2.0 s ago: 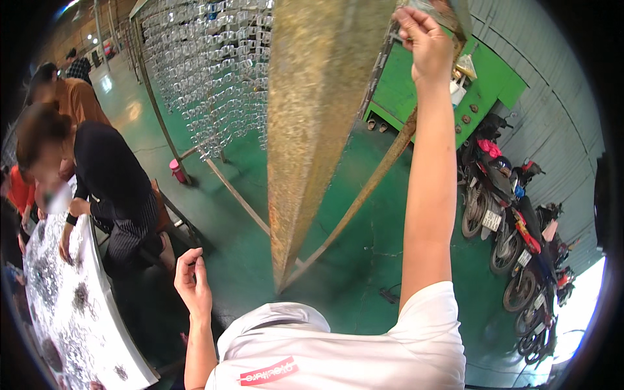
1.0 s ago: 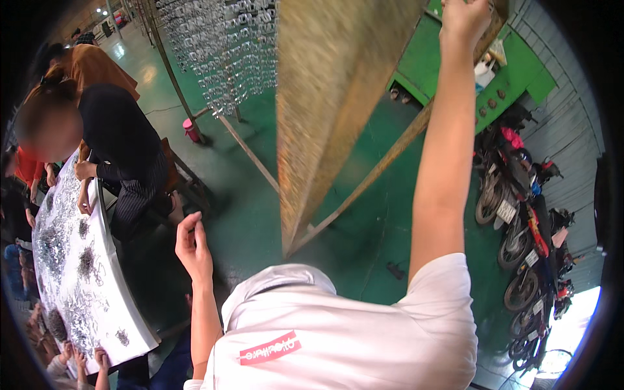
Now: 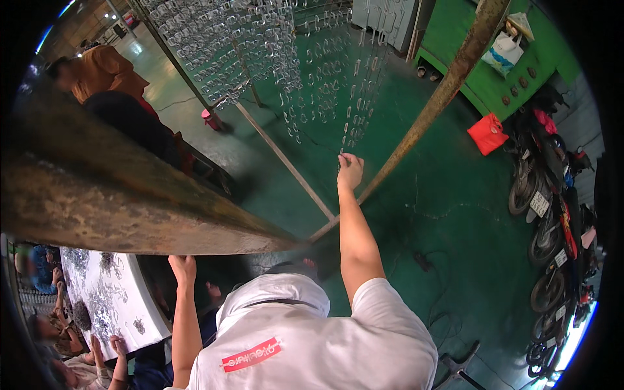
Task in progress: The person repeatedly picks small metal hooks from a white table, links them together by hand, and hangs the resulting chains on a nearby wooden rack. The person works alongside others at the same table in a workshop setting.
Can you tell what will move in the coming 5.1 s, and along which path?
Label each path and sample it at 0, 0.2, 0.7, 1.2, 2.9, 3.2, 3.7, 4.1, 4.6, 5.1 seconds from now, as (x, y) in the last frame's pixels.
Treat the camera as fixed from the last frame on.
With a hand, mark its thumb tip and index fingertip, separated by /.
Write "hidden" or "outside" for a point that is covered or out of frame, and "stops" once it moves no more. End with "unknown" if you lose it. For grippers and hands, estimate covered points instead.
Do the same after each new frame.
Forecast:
long chain of metal hooks and plates: (354, 96) (355, 96) (354, 99) (371, 100) hidden hidden hidden hidden hidden hidden
partial chain of metal hooks and plates: hidden hidden hidden hidden (138, 249) (131, 261) (133, 270) stops
small shiny metal plate: hidden hidden hidden hidden (124, 279) (123, 264) (127, 271) hidden hidden hidden
left hand: (187, 245)/(186, 245) (190, 244)/(189, 246) (198, 246)/(193, 246) (202, 237)/(203, 232) (126, 277)/(124, 278) (123, 265)/(125, 264) (130, 273)/(128, 273) (134, 276)/(130, 277) stops
right hand: (341, 156)/(344, 155) (337, 157)/(341, 156) (333, 161)/(336, 160) (348, 177)/(352, 176) (141, 245)/(138, 243) (133, 259)/(131, 257) (138, 267)/(135, 266) (125, 262)/(125, 261) (128, 271)/(127, 271) (126, 270)/(126, 271)

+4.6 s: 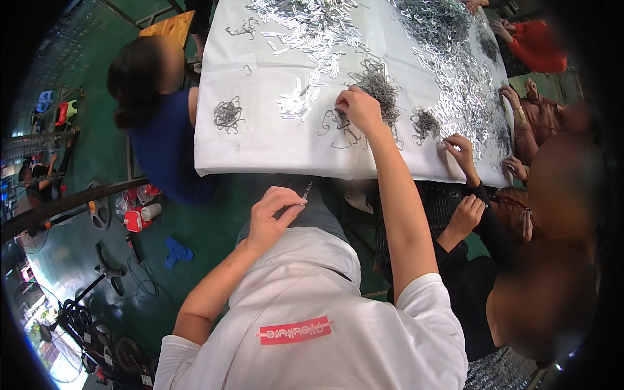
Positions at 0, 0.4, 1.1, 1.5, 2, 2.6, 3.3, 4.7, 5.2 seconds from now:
partial chain of metal hooks and plates: (307, 191) (304, 205) (292, 205) (287, 199) (283, 204) (281, 197) (306, 191) (323, 200) (317, 196)
left hand: (301, 208)/(302, 201) (299, 209)/(301, 203) (288, 210)/(288, 205) (283, 212)/(283, 207) (278, 208)/(277, 202) (280, 206)/(279, 200) (298, 197)/(299, 192) (305, 114)/(301, 109) (315, 156)/(317, 144)
right hand: (340, 108)/(342, 104) (344, 109)/(342, 105) (336, 110)/(339, 106) (332, 117)/(333, 114) (333, 130)/(335, 128) (285, 103)/(288, 100) (326, 152)/(327, 149) (320, 210)/(325, 207) (317, 203)/(321, 200)

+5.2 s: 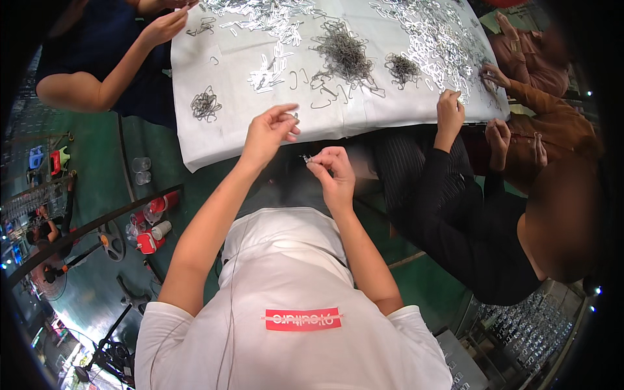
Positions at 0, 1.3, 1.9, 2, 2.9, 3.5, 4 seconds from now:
left hand: (295, 120)/(295, 109) (302, 158)/(305, 149) (295, 156)/(294, 137) (295, 157)/(295, 137) (281, 87)/(280, 82) (302, 145)/(304, 139) (298, 161)/(299, 154)
right hand: (309, 165)/(312, 161) (307, 78)/(314, 76) (312, 151)/(311, 149) (311, 152)/(311, 149) (303, 163)/(305, 158) (305, 158)/(307, 154) (328, 110)/(328, 105)

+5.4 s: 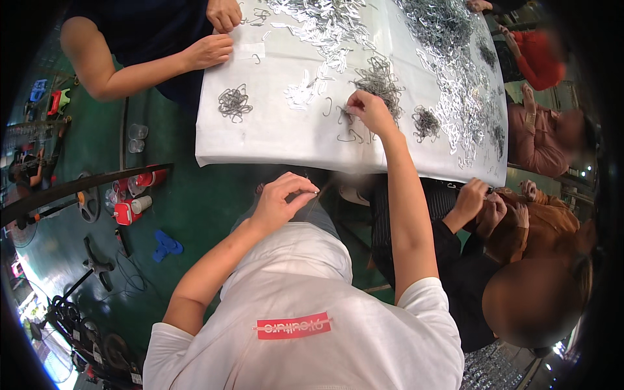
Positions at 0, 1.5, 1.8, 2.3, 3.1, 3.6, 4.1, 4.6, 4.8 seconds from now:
small wire hook: hidden (341, 135) (339, 162) (334, 186) hidden hidden hidden hidden hidden
small shiny metal plate: hidden hidden hidden hidden hidden (321, 164) (319, 180) hidden hidden
left hand: (310, 195)/(314, 189) (310, 196)/(314, 191) (312, 194)/(316, 188) (316, 194)/(320, 187) (296, 105)/(294, 101) (317, 168)/(318, 163) (313, 185)/(316, 179) stops
right hand: (354, 111)/(352, 105) (343, 128)/(344, 126) (341, 165)/(339, 163) (331, 191)/(333, 191) (329, 198)/(334, 198) (317, 189)/(321, 188) (319, 189)/(324, 183) (340, 108)/(341, 107) (342, 108)/(341, 106)

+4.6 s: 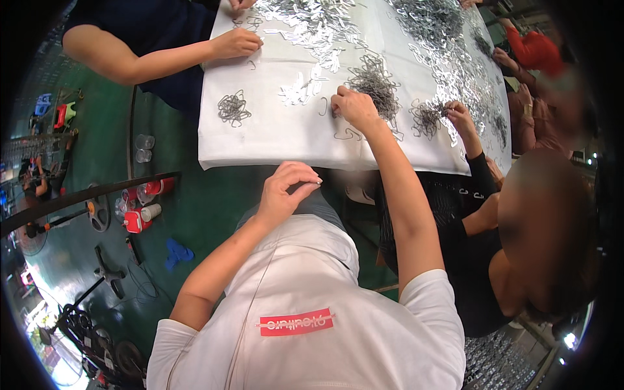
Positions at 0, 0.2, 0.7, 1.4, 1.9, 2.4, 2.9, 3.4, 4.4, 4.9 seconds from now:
small wire hook: hidden (333, 113) (336, 150) (329, 177) hidden hidden hidden hidden hidden hidden
small shiny metal plate: hidden hidden hidden hidden hidden (322, 154) (321, 178) hidden hidden hidden
left hand: (314, 186)/(316, 180) (314, 186)/(316, 181) (314, 186)/(317, 181) (313, 172)/(317, 161) (306, 85)/(301, 82) (318, 156)/(319, 151) (314, 182)/(317, 177) (317, 190)/(319, 183) (311, 191)/(317, 182) (306, 106)/(304, 101)
right hand: (337, 107)/(338, 106) (339, 107)/(338, 105) (340, 143)/(340, 143) (329, 183)/(334, 181) (329, 194)/(333, 194) (319, 187)/(322, 186) (320, 188)/(325, 181) (341, 106)/(345, 106) (326, 185)/(328, 185) (327, 192)/(333, 191)

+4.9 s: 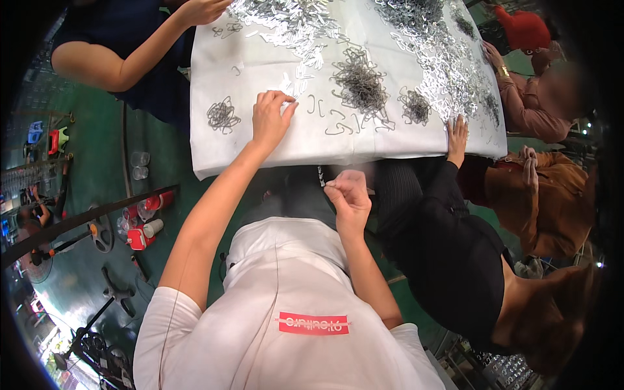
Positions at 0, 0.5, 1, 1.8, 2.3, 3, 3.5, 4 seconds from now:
partial chain of metal hooks and plates: (321, 176) (316, 179) (314, 180) (304, 187) (304, 182) (310, 178) (313, 175) (307, 177)
small shiny metal plate: hidden (307, 105) (319, 168) hidden hidden hidden hidden hidden
small wire hook: hidden hidden hidden hidden (319, 153) (321, 184) hidden hidden
left hand: (294, 106)/(291, 101) (305, 111)/(304, 104) (315, 172)/(316, 167) (300, 189)/(301, 184) (299, 186)/(299, 180) (292, 160)/(294, 149) (285, 85)/(287, 80) (309, 160)/(310, 156)
right hand: (324, 189)/(329, 187) (318, 187)/(320, 184) (312, 187)/(316, 183) (318, 104)/(324, 106) (324, 149)/(321, 150) (322, 185)/(324, 185) (319, 187)/(319, 187) (314, 180)/(313, 176)

